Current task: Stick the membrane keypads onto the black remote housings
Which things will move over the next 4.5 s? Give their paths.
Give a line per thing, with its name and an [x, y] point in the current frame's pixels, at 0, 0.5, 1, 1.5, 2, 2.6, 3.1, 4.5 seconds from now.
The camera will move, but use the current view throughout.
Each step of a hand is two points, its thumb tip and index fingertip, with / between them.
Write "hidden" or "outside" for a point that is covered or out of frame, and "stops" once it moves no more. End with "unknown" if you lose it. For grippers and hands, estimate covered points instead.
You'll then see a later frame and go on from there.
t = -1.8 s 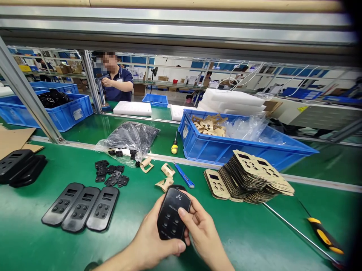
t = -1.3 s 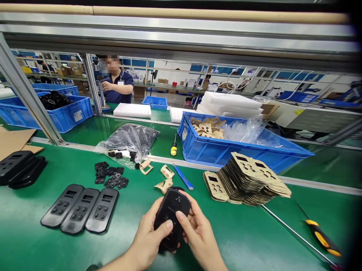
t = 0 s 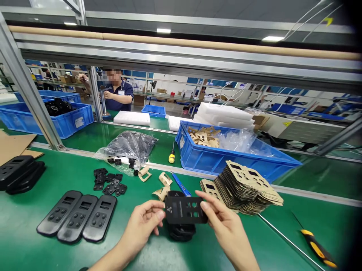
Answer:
black remote housing: [100, 218] [100, 218] [100, 218] [104, 211] [122, 247] outside outside outside
black membrane keypad: [186, 210] [178, 239] [252, 213] [217, 223] [205, 251] [176, 257] outside outside
tan backing paper: hidden hidden [164, 208] [146, 178] stops
left hand: [165, 212]/[165, 208] [171, 244]/[161, 240] [157, 202]/[152, 208] [120, 219]/[118, 199] [122, 261]/[115, 217] [141, 265]/[139, 236] [141, 256]/[145, 235] outside/[146, 230]
right hand: [203, 201]/[196, 193] [173, 254]/[169, 216] [271, 225]/[241, 192] [243, 241]/[204, 199] [232, 233]/[192, 200] [181, 231]/[176, 209] [162, 249]/[156, 223] [164, 248]/[160, 224]

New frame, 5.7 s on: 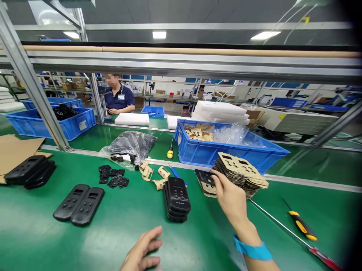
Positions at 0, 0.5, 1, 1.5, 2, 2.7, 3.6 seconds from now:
black remote housing: [88, 205] [88, 205] [88, 205] [88, 205] [110, 227] [146, 245] [152, 247]
black membrane keypad: [206, 178] [168, 230] [199, 214] [202, 201] [185, 219] [186, 230] [154, 247]
tan backing paper: hidden hidden [158, 231] [147, 185] stops
right hand: [211, 178]/[208, 174] [172, 216]/[167, 207] [207, 216]/[184, 192] [217, 196]/[190, 182] [207, 216]/[176, 194] [197, 206]/[170, 194] [156, 226]/[150, 211]

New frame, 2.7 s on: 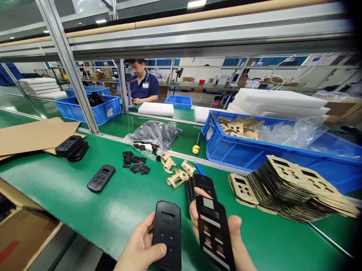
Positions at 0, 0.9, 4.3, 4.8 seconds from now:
black remote housing: [167, 235] [173, 238] [205, 186] [205, 186]
black membrane keypad: [215, 233] [174, 237] [205, 185] [205, 185]
tan backing paper: hidden hidden [169, 231] [156, 163]
left hand: [165, 248]/[164, 210] [159, 227]/[165, 210] [161, 217]/[156, 225] [110, 178]/[103, 160]
right hand: [237, 214]/[197, 191] [178, 219]/[173, 203] unknown

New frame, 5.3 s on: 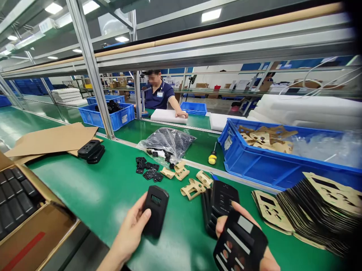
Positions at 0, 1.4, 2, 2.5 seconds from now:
black remote housing: [154, 212] [194, 245] stops
left hand: [151, 209]/[150, 192] [183, 241]/[182, 225] [178, 233]/[181, 225] [179, 235]/[181, 224]

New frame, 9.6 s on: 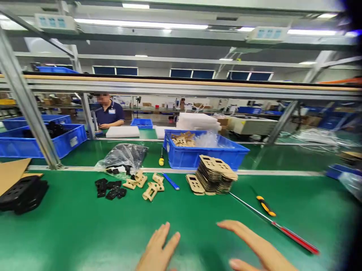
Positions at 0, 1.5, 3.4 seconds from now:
tan backing paper: [150, 191] [186, 131] hidden
tan backing paper: [131, 183] [185, 131] hidden
tan backing paper scraps: [149, 181] [186, 131] hidden
stack of black remote housings: [24, 195] [24, 195] [51, 191]
left hand: [165, 259]/[174, 232] [137, 198]/[143, 195] [46, 190]/[39, 186]
right hand: [212, 250]/[203, 215] [183, 130]/[192, 129] unknown

